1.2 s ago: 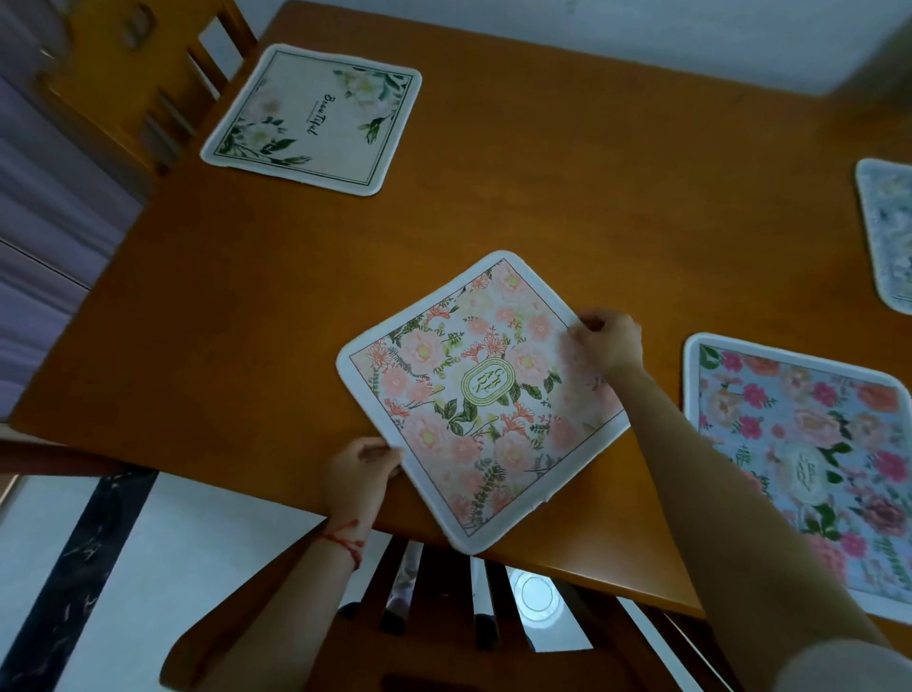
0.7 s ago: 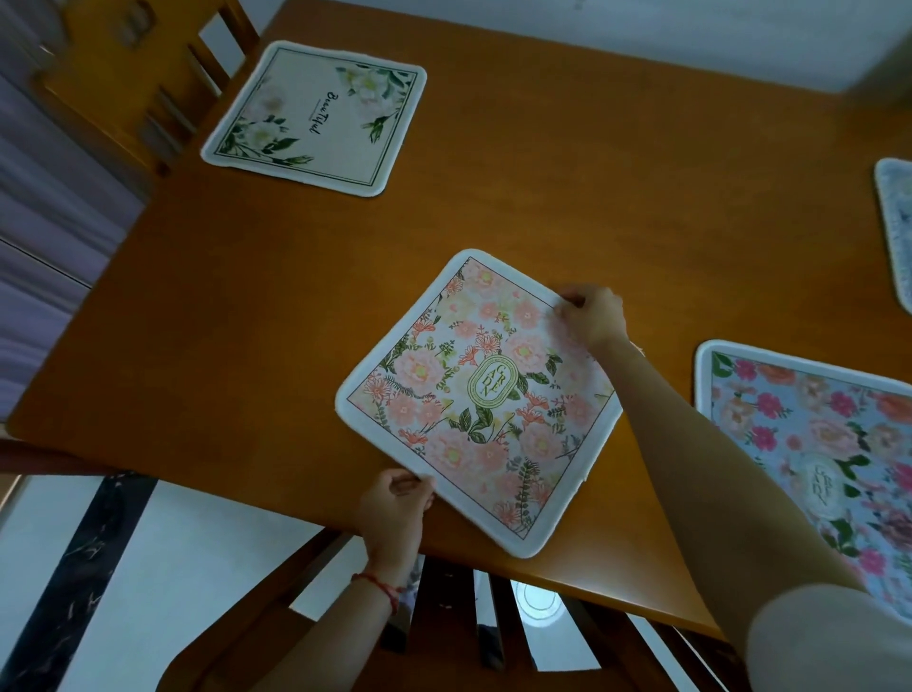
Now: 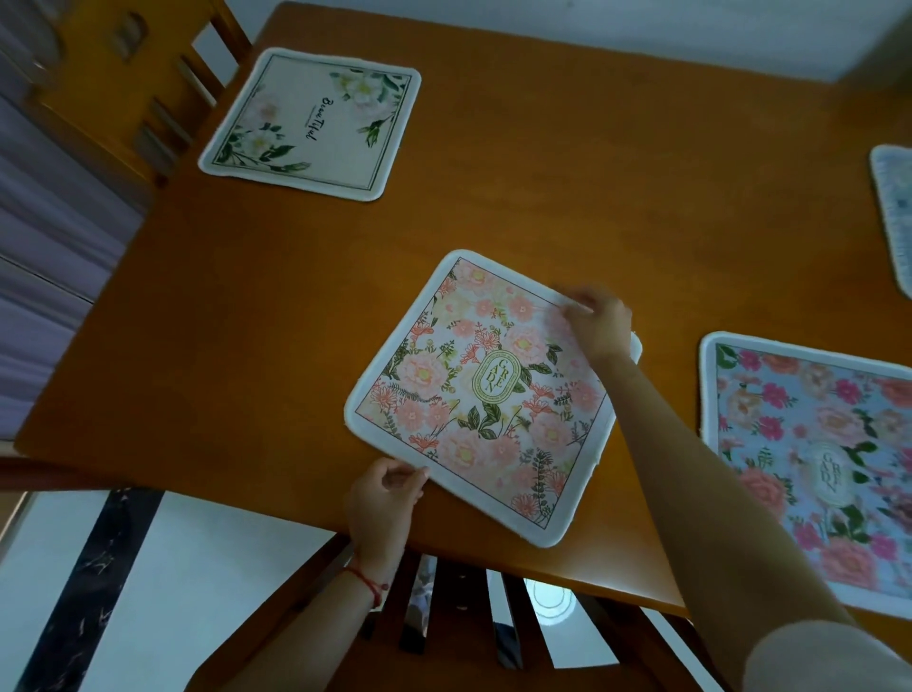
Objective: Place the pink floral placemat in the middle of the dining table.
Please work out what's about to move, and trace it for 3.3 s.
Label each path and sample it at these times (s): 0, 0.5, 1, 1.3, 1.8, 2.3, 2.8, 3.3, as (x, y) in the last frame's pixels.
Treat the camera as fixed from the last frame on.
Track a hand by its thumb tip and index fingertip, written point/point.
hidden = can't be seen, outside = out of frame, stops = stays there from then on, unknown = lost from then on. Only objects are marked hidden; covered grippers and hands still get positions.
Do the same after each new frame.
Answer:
left hand: (428, 468)/(418, 471) (392, 372)/(381, 348) (392, 362)/(387, 338) (381, 385)/(374, 362) (372, 393)/(363, 369) (383, 405)/(373, 378) stops
right hand: (569, 308)/(564, 292) (601, 411)/(615, 403) (595, 428)/(598, 424) (590, 422)/(595, 403) (583, 427)/(593, 405) (598, 441)/(610, 415) stops

